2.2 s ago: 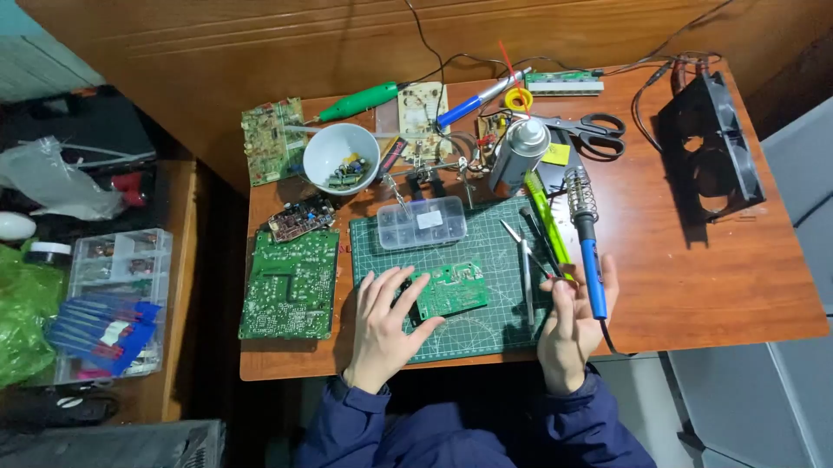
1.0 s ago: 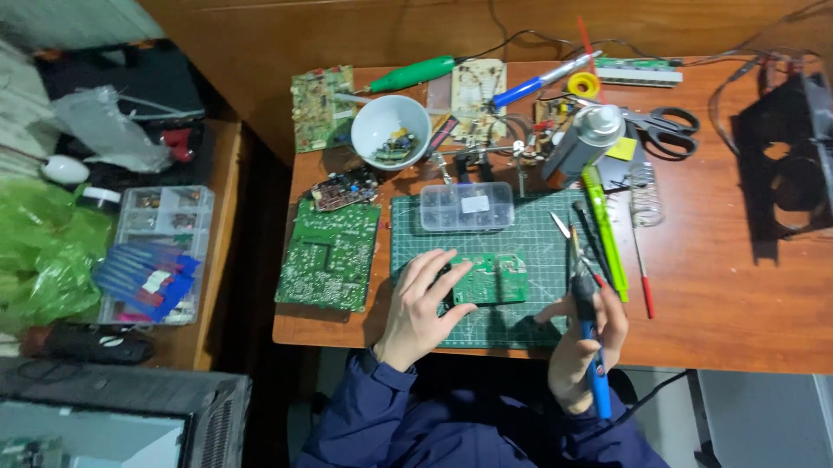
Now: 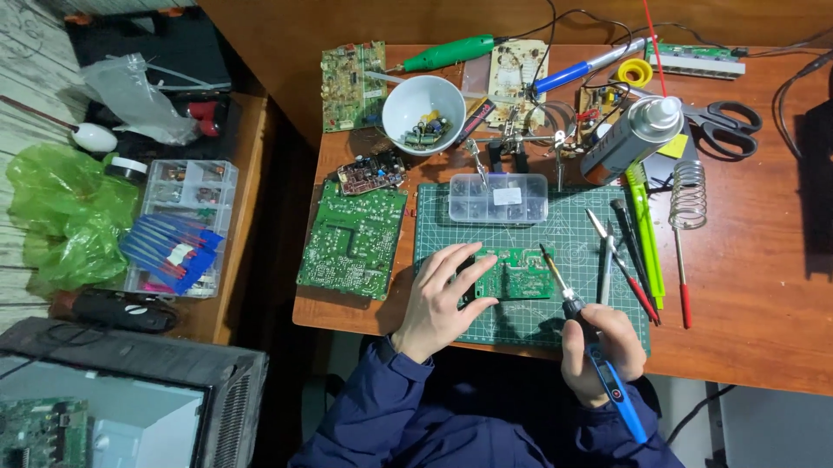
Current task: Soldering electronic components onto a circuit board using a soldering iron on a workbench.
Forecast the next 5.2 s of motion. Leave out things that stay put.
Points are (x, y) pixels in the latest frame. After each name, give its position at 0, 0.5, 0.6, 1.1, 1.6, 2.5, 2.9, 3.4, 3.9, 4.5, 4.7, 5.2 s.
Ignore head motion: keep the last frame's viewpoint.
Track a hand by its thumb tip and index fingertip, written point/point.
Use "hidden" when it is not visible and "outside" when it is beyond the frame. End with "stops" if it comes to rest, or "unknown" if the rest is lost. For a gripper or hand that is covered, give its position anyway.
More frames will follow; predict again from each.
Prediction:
blue soldering iron with display: (594, 351) (602, 344) (603, 337) (605, 357) stops
right hand: (574, 324)/(587, 314) (576, 315)/(581, 309) (571, 305)/(577, 301) (579, 317)/(592, 339) (576, 318)/(588, 336) (573, 320)/(585, 336) (572, 318)/(581, 334) (568, 319)/(578, 335) (565, 319)/(577, 338) (568, 320)/(580, 339) stops

